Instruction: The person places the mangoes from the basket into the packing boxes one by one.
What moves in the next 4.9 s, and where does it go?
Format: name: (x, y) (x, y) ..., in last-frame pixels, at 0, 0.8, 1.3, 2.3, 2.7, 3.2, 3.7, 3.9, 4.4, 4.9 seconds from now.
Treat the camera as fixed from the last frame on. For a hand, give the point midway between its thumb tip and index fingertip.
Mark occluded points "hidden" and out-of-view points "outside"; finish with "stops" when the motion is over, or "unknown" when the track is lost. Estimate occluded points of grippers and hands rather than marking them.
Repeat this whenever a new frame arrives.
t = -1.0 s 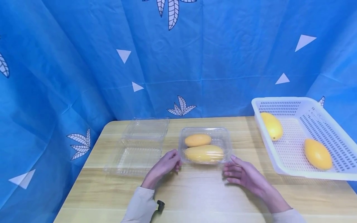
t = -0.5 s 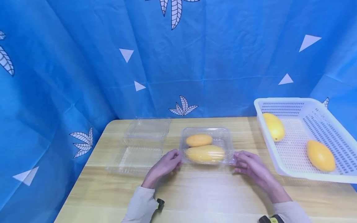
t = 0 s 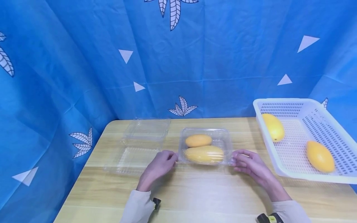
left hand: (174, 161) (216, 182) (228, 174) (228, 166) (228, 165) (229, 167) (229, 166) (229, 167) (222, 171) (184, 142)
right hand: (232, 156) (231, 157) (232, 158) (231, 160) (230, 164) (230, 165) (229, 164) (229, 163) (230, 157) (229, 152)

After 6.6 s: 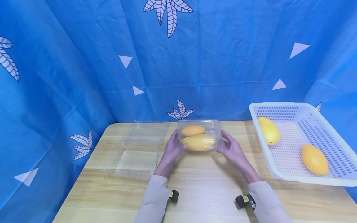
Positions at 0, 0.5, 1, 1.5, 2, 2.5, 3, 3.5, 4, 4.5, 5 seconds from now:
closed clear plastic box with two mangoes: (199, 136) (191, 131) (182, 128) (174, 127) stops
open clear plastic clamshell box: (139, 151) (139, 151) (139, 151) (139, 151) (139, 151) (139, 151) (139, 151) (139, 151) (139, 151) (123, 151) (120, 153)
left hand: (179, 138) (171, 134) (161, 133) (153, 132) (153, 134) (156, 138) (146, 143) (124, 152) (98, 157) (98, 162) (93, 167)
right hand: (217, 139) (208, 134) (196, 131) (188, 129) (191, 132) (202, 128) (216, 124) (231, 125) (241, 128) (256, 125) (266, 126)

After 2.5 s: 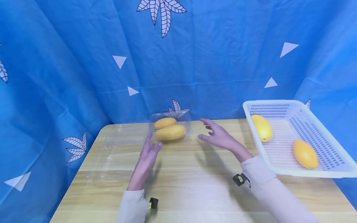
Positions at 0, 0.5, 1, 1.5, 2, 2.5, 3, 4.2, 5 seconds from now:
open clear plastic clamshell box: (122, 153) (122, 153) (122, 153) (122, 153) (122, 154) (119, 157) (116, 158) (164, 149) (202, 143)
left hand: (153, 138) (142, 143) (120, 153) (93, 159) (94, 164) (89, 169) (79, 171) (133, 155) (175, 155)
right hand: (198, 127) (212, 122) (226, 123) (236, 126) (250, 122) (260, 123) (262, 124) (261, 122) (258, 123)

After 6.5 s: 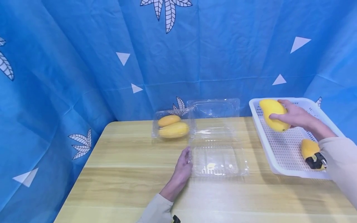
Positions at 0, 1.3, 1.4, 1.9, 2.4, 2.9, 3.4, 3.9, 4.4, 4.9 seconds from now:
open clear plastic clamshell box: (216, 140) (217, 142) (218, 144) (222, 158) (222, 156) (223, 157) (224, 153) (228, 153) (224, 151) (224, 149)
large yellow mango: (275, 115) (263, 116) (262, 117) (261, 121) (262, 123) (260, 122) (258, 124) (257, 126) (251, 129) (237, 141)
left hand: (188, 157) (187, 150) (187, 151) (192, 154) (195, 151) (193, 152) (196, 153) (198, 157) (193, 156) (193, 155)
right hand: (274, 108) (267, 110) (266, 112) (265, 117) (266, 117) (264, 117) (261, 119) (260, 121) (253, 124) (236, 137)

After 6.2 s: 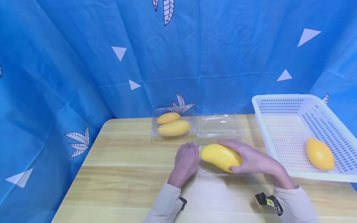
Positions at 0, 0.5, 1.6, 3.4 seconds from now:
right hand: (221, 156) (221, 160) (220, 161) (278, 118)

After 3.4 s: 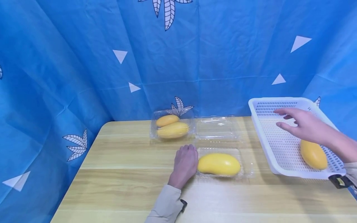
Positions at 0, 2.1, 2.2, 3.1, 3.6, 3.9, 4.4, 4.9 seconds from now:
small orange-yellow mango: (313, 154) hidden hidden (279, 132) (252, 136) (237, 142) (229, 143) (224, 142)

